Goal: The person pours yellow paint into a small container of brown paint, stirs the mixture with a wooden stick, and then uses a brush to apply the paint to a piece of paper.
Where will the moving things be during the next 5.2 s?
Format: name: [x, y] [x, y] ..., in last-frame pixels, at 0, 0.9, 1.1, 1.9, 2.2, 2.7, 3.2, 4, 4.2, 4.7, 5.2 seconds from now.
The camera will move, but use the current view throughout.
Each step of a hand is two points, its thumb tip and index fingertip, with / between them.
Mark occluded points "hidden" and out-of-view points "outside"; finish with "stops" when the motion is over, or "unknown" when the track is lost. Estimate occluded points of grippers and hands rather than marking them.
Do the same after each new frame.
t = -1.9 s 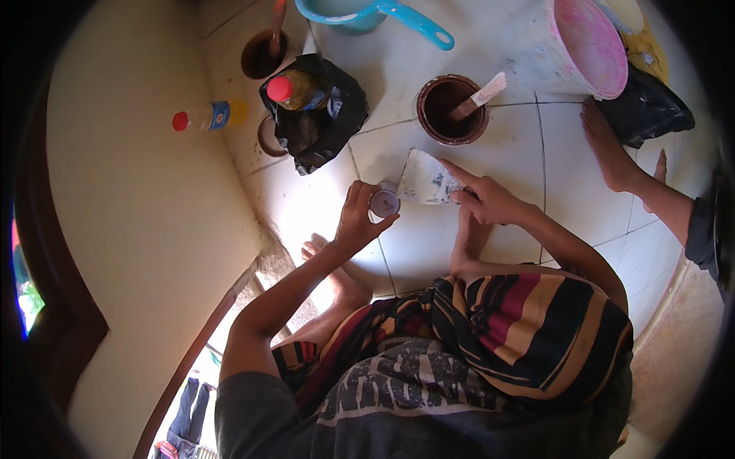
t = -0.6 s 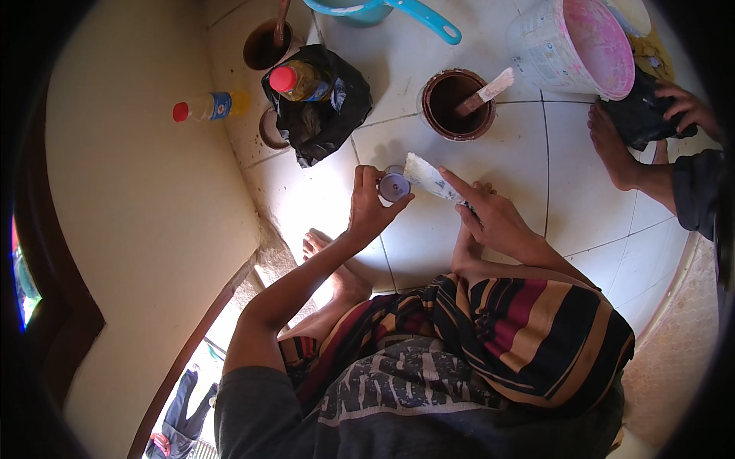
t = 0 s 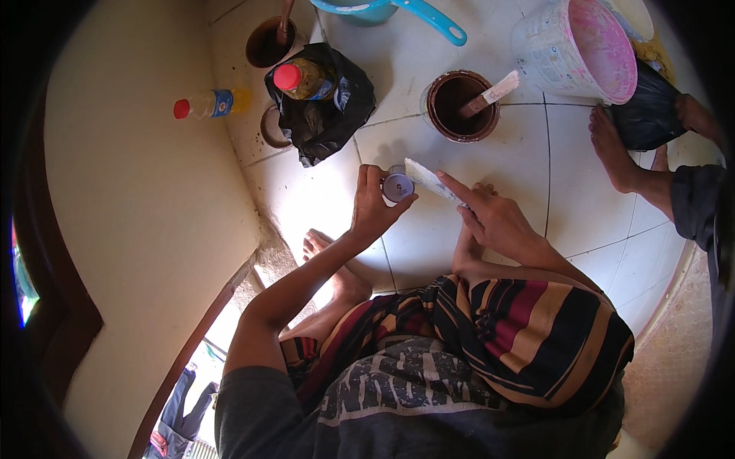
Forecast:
small paint tin: [397, 180] [395, 195] [391, 196] [392, 187] [388, 190] [384, 188] [378, 188] [404, 184] stops
small round tin lid: [397, 187] [392, 202] [388, 202] [391, 194] [385, 196] [381, 195] [375, 195] [401, 190] [407, 193] [405, 194] [401, 194]
paint-stained putty knife: [433, 182] [439, 182] [438, 185] [422, 183] [432, 174] [431, 175] [422, 176] [450, 191] [453, 188] [451, 180] [448, 183]
left hand: [413, 197]/[388, 174] [399, 213]/[389, 186] [394, 216]/[387, 187] [403, 204]/[382, 183] [397, 205]/[380, 179] [391, 207]/[379, 178] [380, 209]/[373, 179] [408, 205]/[401, 173] [416, 205]/[402, 176] [415, 205]/[402, 176] [404, 207]/[401, 174]
right hand: [465, 210]/[445, 172] [461, 194]/[442, 154] [463, 203]/[449, 164] [448, 213]/[433, 166] [456, 195]/[445, 150] [447, 192]/[443, 157] [434, 193]/[433, 152] [463, 209]/[457, 154] [469, 209]/[463, 154] [465, 200]/[458, 150] [459, 199]/[458, 152]

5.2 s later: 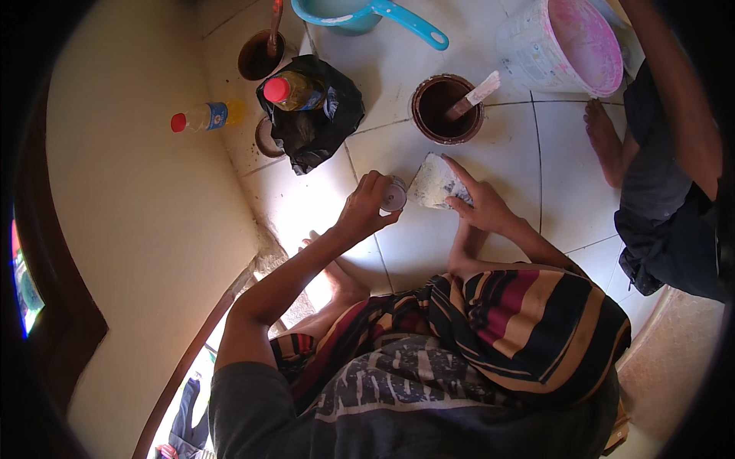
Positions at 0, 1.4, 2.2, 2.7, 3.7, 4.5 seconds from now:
paint-stained putty knife: [439, 185] [432, 180] [427, 182] [437, 183] [426, 193] [425, 192]
right hand: [450, 200]/[447, 155] [441, 193]/[439, 151] [440, 203]/[431, 153] [442, 194]/[435, 150] [437, 208]/[427, 158] [434, 202]/[429, 164]

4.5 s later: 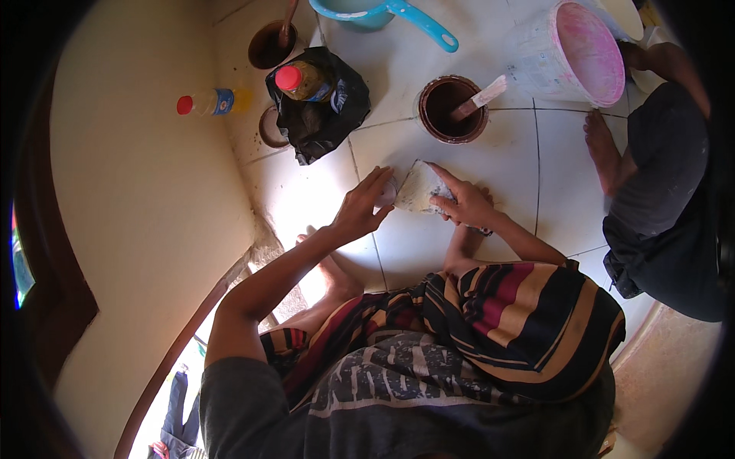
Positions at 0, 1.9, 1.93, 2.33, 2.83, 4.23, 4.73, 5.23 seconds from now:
small paint tin: [388, 189] [393, 196] [392, 195] [391, 195] [395, 187] [403, 191] [399, 192] [394, 180]
small round tin lid: [385, 194] [389, 202] [389, 202] [389, 201] [395, 193] [401, 197] [396, 198] [392, 187]
paint-stained putty knife: [426, 190] [433, 182] [433, 182] [433, 185] [440, 181] [430, 180] [439, 185] [440, 178]
left hand: [390, 208]/[393, 168] [396, 215]/[389, 178] [395, 215]/[390, 178] [395, 215]/[389, 178] [378, 205]/[377, 184] [403, 210]/[408, 172] [400, 212]/[400, 168] [402, 203]/[390, 167]
right hand: [435, 201]/[432, 163] [438, 193]/[434, 149] [438, 193]/[435, 150] [438, 195]/[440, 154] [448, 195]/[455, 154] [444, 202]/[440, 157] [441, 197]/[447, 157] [442, 195]/[455, 152]

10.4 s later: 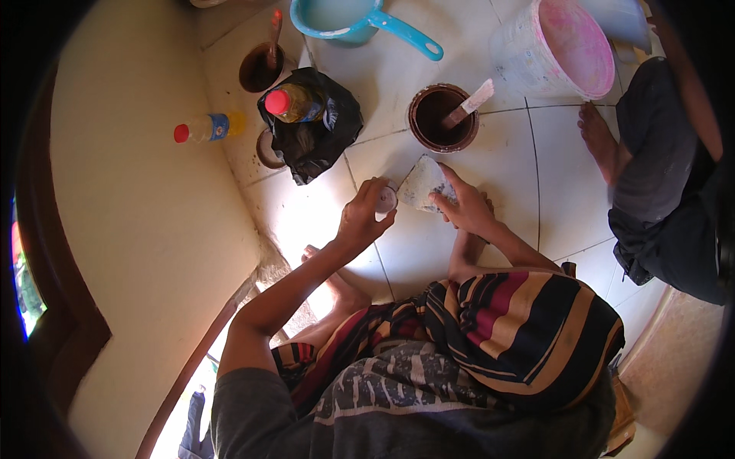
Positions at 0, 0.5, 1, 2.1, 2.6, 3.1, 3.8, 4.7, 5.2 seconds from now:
small round tin lid: [384, 200] [381, 201] [367, 202] [303, 209] [288, 185] [262, 175] [263, 174] [256, 198] [262, 204]
paint-stained putty knife: [428, 188] [435, 191] [448, 187] [441, 169] stops
left hand: [393, 211]/[387, 178] [393, 212]/[380, 170] [381, 217]/[370, 191] [284, 203]/[316, 189] [276, 187]/[299, 176] [262, 192]/[271, 190] [285, 176]/[255, 166] [246, 207]/[266, 191] [296, 245]/[282, 240]
right hand: [430, 194]/[436, 160] [439, 200]/[447, 169] [451, 200]/[465, 162] [442, 209]/[440, 181] [433, 232]/[428, 208] [434, 229]/[429, 205] stops

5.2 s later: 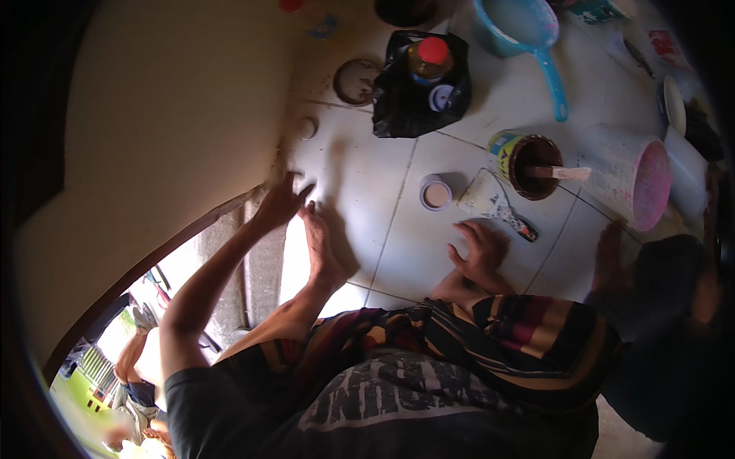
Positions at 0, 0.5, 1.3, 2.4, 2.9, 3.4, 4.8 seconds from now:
small paint tin: [435, 193] [435, 193] [447, 193] [429, 182] [429, 182] [429, 182] [522, 138]
flat wooden stirring stick: [559, 173] [559, 173] [559, 173] [559, 173] [559, 173] [550, 191] [649, 253]
left hand: [313, 185]/[297, 171] [279, 231]/[280, 246] [380, 250]/[384, 245] [376, 227]/[372, 221] [371, 232]/[365, 226] [407, 202]/[409, 160] [515, 162]/[544, 123]
right hand: [454, 245]/[458, 226] [491, 261]/[501, 262] [442, 221]/[468, 179] outside [579, 149]/[591, 116] [551, 193]/[553, 185] [672, 287]/[662, 269]

